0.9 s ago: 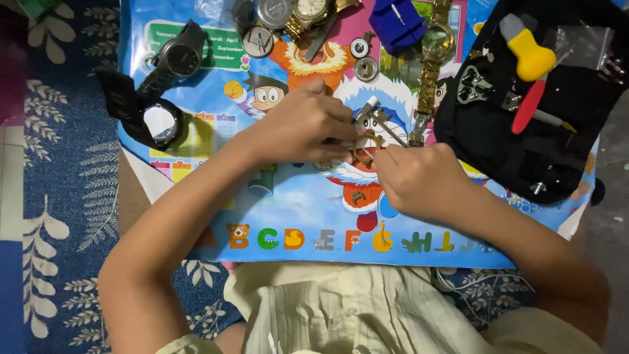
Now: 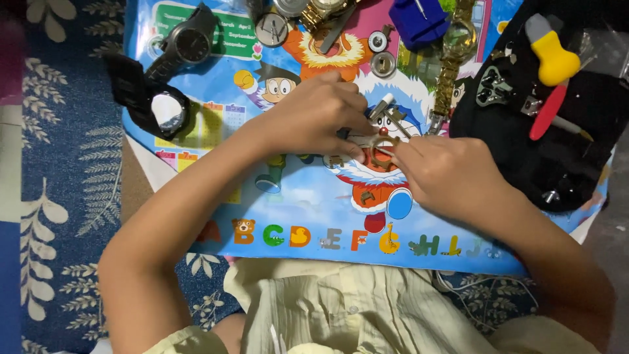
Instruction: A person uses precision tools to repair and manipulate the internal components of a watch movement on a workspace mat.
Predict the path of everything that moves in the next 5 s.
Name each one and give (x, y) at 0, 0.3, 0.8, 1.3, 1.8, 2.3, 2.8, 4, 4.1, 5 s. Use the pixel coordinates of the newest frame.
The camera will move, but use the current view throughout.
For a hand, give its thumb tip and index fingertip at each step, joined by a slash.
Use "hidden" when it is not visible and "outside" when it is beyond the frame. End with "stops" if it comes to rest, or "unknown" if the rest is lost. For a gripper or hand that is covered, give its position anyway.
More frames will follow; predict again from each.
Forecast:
small bronze watch case ring: (382, 151) (387, 156) (377, 155) (373, 147) (368, 147) (387, 157) (390, 156) (399, 182) stops
thin metal precision tool: (387, 152) (390, 156) (382, 153) (403, 144) (402, 142) (398, 144) (408, 153) (422, 192) (421, 192) (418, 187)
left hand: (366, 163)/(369, 133) (367, 160)/(369, 133) (373, 186)/(409, 124) (378, 169)/(395, 133) (361, 168)/(356, 125) (369, 154)/(367, 144) (375, 150)/(368, 146) (393, 186)/(388, 176) stops
right hand: (396, 151)/(400, 154) (400, 155)/(408, 156) (389, 152)/(405, 156) (423, 140)/(424, 146) (421, 139)/(426, 145) (416, 140)/(417, 138) (408, 149)/(413, 149) (431, 184)/(447, 204) (429, 184)/(449, 205) (428, 184)/(445, 200)

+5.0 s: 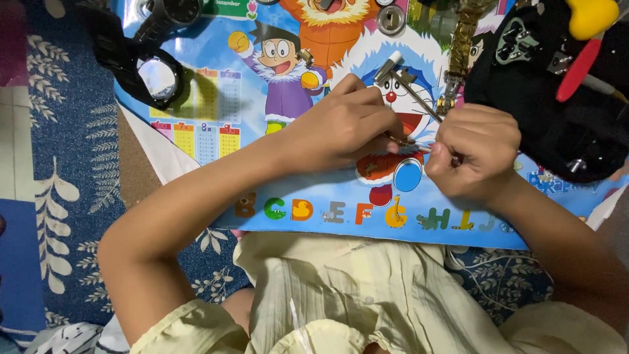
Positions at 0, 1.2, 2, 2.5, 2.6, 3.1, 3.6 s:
small bronze watch case ring: (404, 144) (401, 133) (395, 142) (390, 147) (391, 146) (389, 137) (413, 123)
thin metal precision tool: (425, 149) hidden (408, 143) (409, 141) (412, 137) (423, 132) (417, 112)
left hand: (397, 150)/(391, 139) (389, 142)/(386, 132) (394, 150)/(394, 128) (387, 154)/(392, 125) (389, 156)/(389, 126) (390, 154)/(393, 128) (406, 131)/(413, 116)
right hand: (435, 146)/(453, 163) (414, 113)/(430, 137) (411, 109)/(440, 145) (413, 111)/(445, 152) (419, 107)/(449, 151) (455, 72)/(465, 114) (428, 91)/(441, 105)

